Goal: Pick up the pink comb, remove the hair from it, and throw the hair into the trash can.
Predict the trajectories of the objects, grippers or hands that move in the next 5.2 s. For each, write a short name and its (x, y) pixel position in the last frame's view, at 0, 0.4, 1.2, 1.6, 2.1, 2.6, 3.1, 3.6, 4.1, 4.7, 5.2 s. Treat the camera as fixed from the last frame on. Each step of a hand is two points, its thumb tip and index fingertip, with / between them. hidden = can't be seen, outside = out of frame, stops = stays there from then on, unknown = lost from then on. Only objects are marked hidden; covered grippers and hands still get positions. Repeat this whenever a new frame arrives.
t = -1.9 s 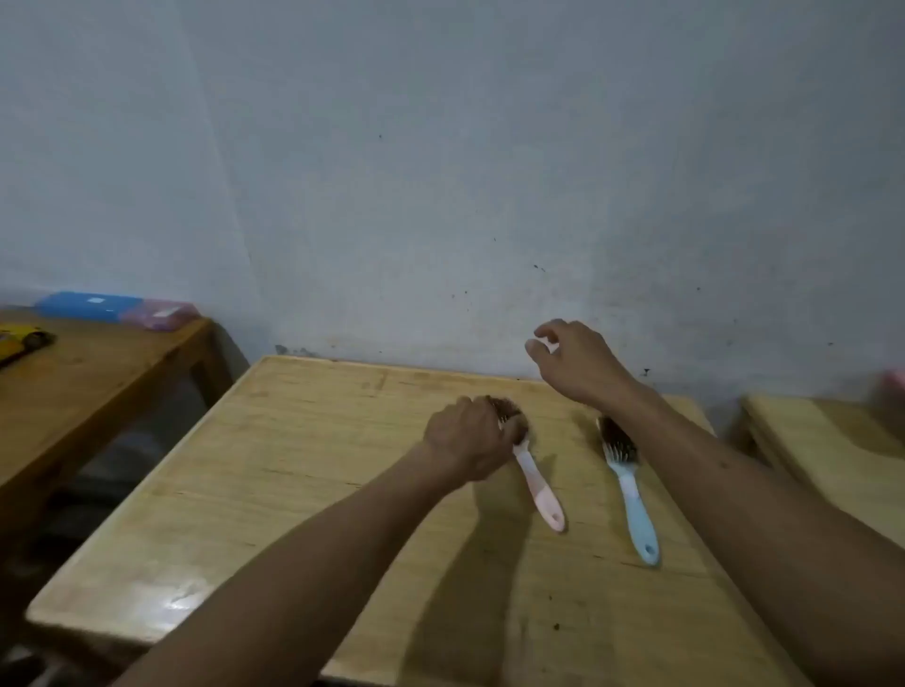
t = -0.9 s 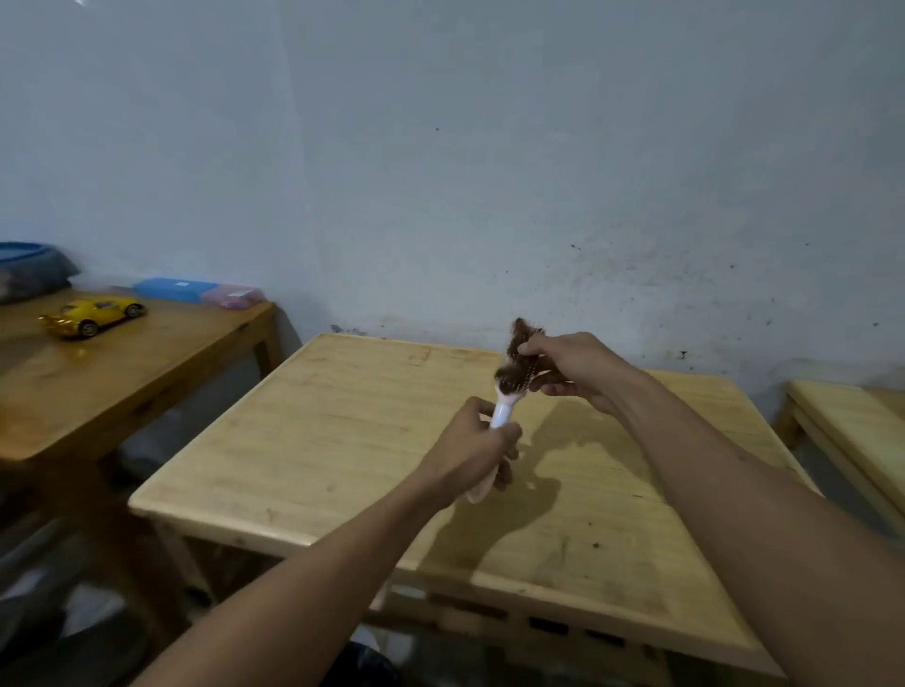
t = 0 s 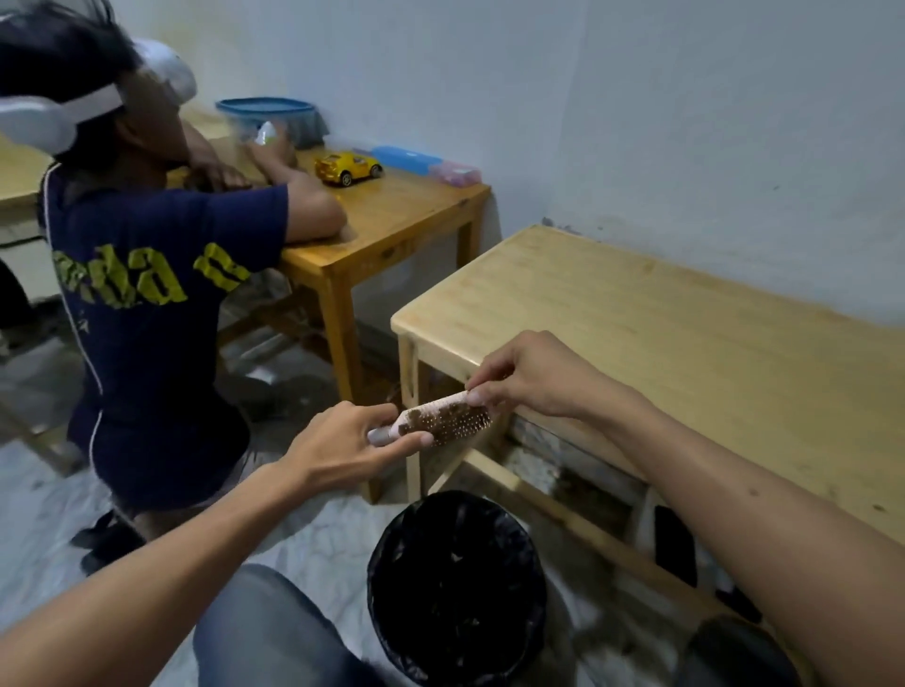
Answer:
pink hairbrush: (409, 425) (391, 488) (388, 485) (414, 479) (390, 477) (407, 455) (411, 464) (415, 477) (433, 485) (398, 471) (401, 471)
clump of brown hair: (447, 421) (427, 484) (437, 477) (452, 471) (440, 473) (446, 463) (424, 463) (456, 482) (463, 482) (470, 512) (462, 519)
left hand: (426, 432)/(397, 446) (411, 498)/(378, 493) (408, 489)/(377, 484) (442, 484)/(400, 496) (419, 478)/(368, 506) (424, 442)/(407, 500) (408, 449)/(396, 512) (415, 494)/(406, 514) (437, 492)/(427, 511) (407, 476)/(394, 506) (407, 475)/(390, 504)
right hand: (469, 399)/(467, 393) (457, 453)/(455, 461) (493, 462)/(490, 466) (485, 481)/(485, 477) (503, 482)/(500, 483) (489, 488)/(483, 490) (516, 488)/(507, 475) (503, 493)/(493, 505) (446, 510)/(454, 488) (478, 530)/(474, 492) (468, 494)/(466, 504)

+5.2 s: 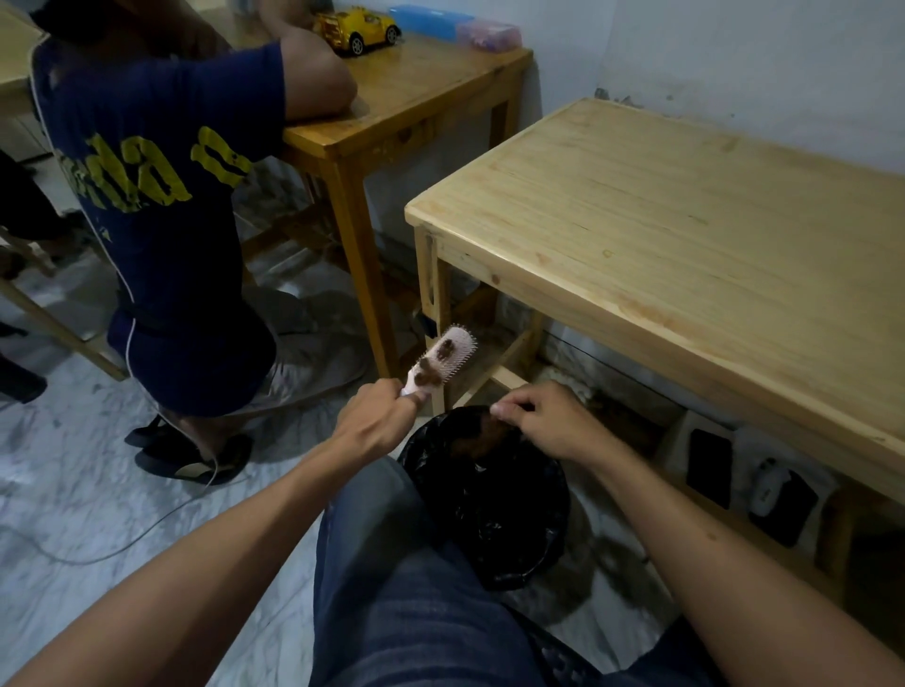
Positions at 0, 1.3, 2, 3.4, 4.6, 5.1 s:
pink hairbrush: (419, 381) (415, 385) (441, 404) (419, 390) (726, 166) (732, 170)
clump of brown hair: (484, 432) (501, 441) hidden hidden hidden hidden
left hand: (425, 386)/(408, 414) (412, 395)/(400, 402) (439, 411)/(424, 420) (424, 411)/(414, 398) (695, 211)/(674, 214) (712, 191)/(693, 196)
right hand: (491, 406)/(488, 417) (486, 404)/(482, 415) (508, 406)/(502, 386) (475, 398)/(487, 375) (786, 127)/(771, 141) (778, 151)/(762, 168)

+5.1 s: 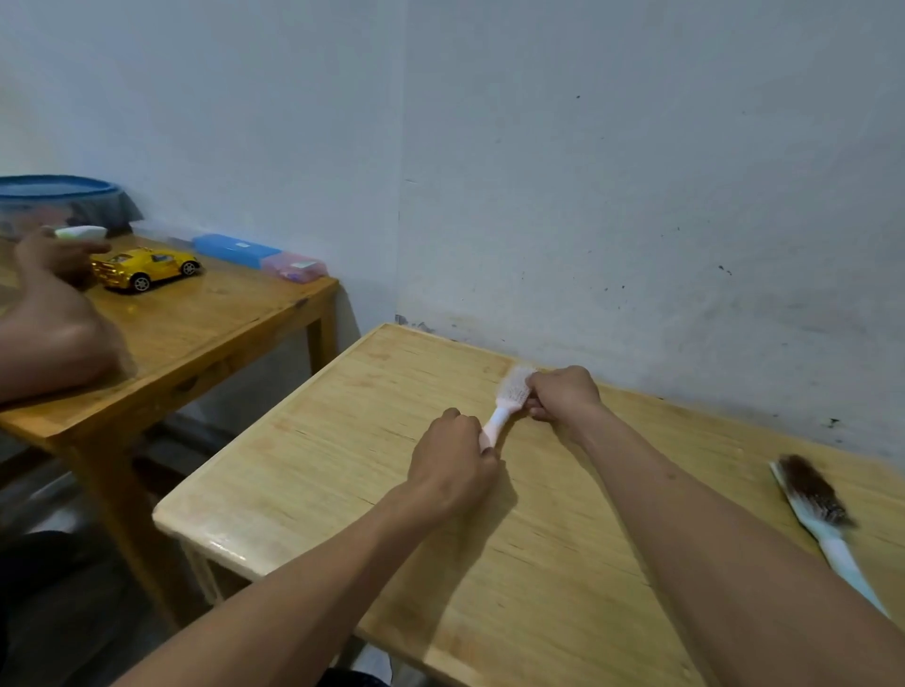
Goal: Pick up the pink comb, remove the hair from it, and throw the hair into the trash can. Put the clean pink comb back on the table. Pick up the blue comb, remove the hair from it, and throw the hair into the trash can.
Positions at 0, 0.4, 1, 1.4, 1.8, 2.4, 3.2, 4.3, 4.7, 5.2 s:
light blue hairbrush: (829, 538) (829, 538) (829, 538) (829, 538) (847, 546) (542, 504) outside outside outside outside
clump of dark brown hair: (810, 486) (810, 486) (810, 486) (810, 486) (822, 483) (566, 424) outside outside outside outside
left hand: (487, 442)/(476, 439) (493, 446)/(475, 439) (590, 448)/(554, 415) (877, 572)/(787, 565) (876, 625)/(846, 607) (577, 487)/(561, 525) outside outside outside outside
right hand: (536, 384)/(530, 395) (538, 386)/(526, 396) (626, 385)/(623, 395) (803, 455)/(842, 484) (810, 485)/(822, 496) (556, 459)/(566, 470) outside outside outside outside

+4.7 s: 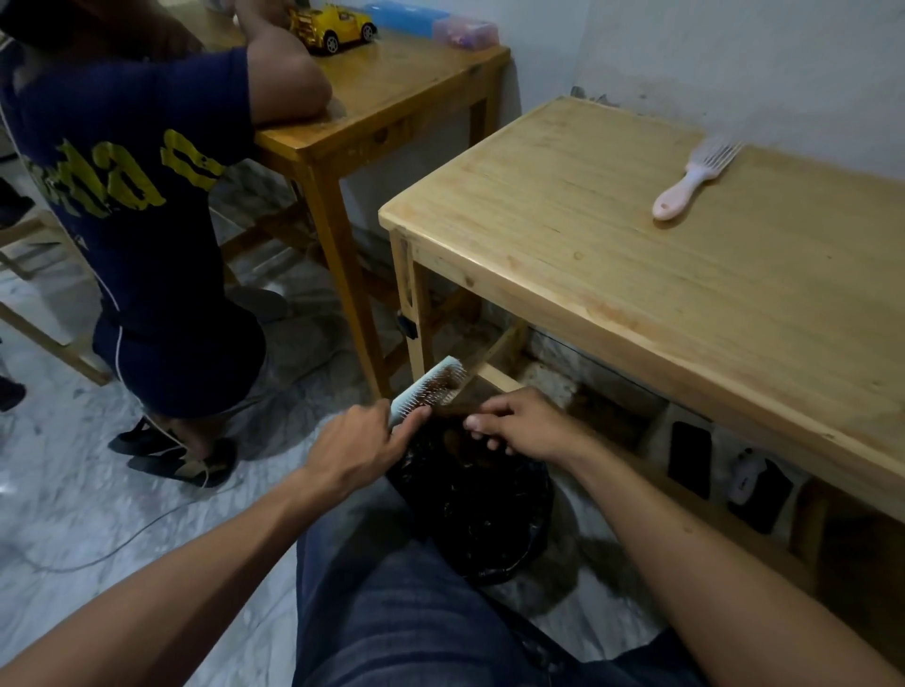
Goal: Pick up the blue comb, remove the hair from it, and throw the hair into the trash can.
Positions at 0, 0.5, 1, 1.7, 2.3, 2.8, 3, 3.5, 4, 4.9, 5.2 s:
light blue hairbrush: (400, 409) (431, 406) (414, 405) (413, 396) (438, 421) (422, 411) (440, 414) (405, 398) (437, 405) (404, 394) (438, 397)
clump of dark brown hair: (464, 438) (469, 440) (469, 442) (436, 380) (464, 409) (442, 402) (464, 407) (465, 406) (467, 405) hidden hidden
left hand: (425, 409)/(388, 424) (428, 392)/(413, 443) (402, 406)/(403, 429) (409, 399)/(411, 429) (435, 423)/(432, 444) (417, 412)/(414, 441) (438, 415)/(432, 437) (400, 400)/(394, 418) (434, 405)/(427, 425) (400, 397)/(394, 415) (433, 404)/(424, 421)
right hand: (470, 421)/(467, 426) (486, 439)/(485, 389) (465, 417)/(463, 422) (470, 410)/(482, 379) (476, 388)/(479, 394) (508, 415)/(506, 397) (471, 394)/(487, 387) (507, 390)/(502, 403) (470, 384)/(472, 392) (486, 414)/(478, 406) (446, 411)/(448, 420)

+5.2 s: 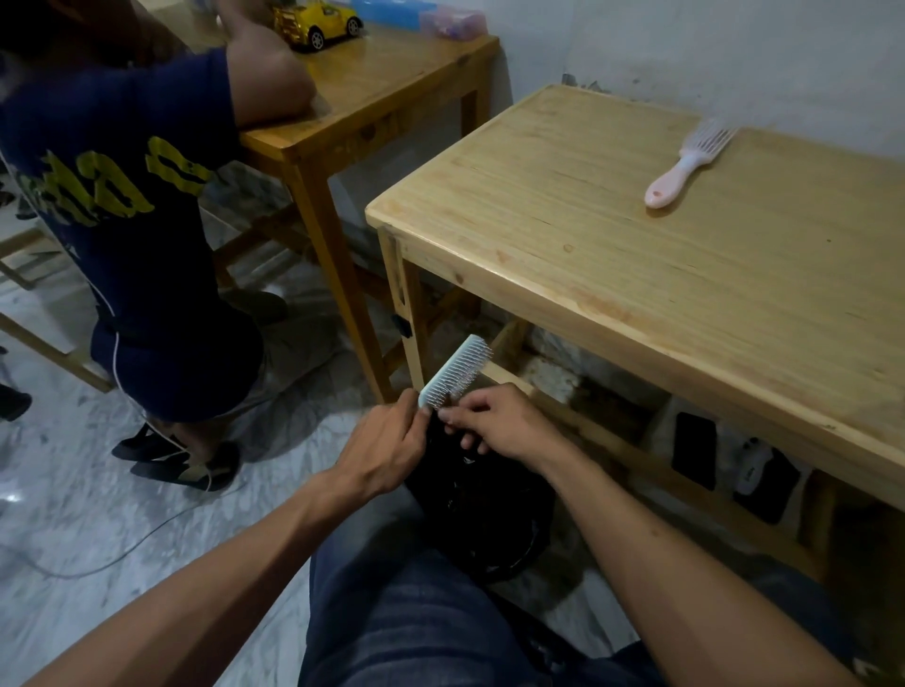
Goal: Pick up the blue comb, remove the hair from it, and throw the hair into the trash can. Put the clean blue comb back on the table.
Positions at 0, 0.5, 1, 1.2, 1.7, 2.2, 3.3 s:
light blue hairbrush: (430, 397) (412, 403) (432, 399) (435, 400) (396, 381) (527, 210) (748, 171)
left hand: (427, 403)/(419, 421) (410, 414)/(409, 414) (434, 410)/(433, 408) (430, 427)/(425, 430) (410, 414)/(391, 425) (537, 301)/(507, 237) (730, 204)/(724, 198)
right hand: (440, 410)/(443, 419) (477, 433)/(489, 401) (440, 389)/(442, 388) (447, 384)/(447, 388) (394, 340)/(419, 315) (556, 139)/(573, 135) (781, 138)/(771, 166)

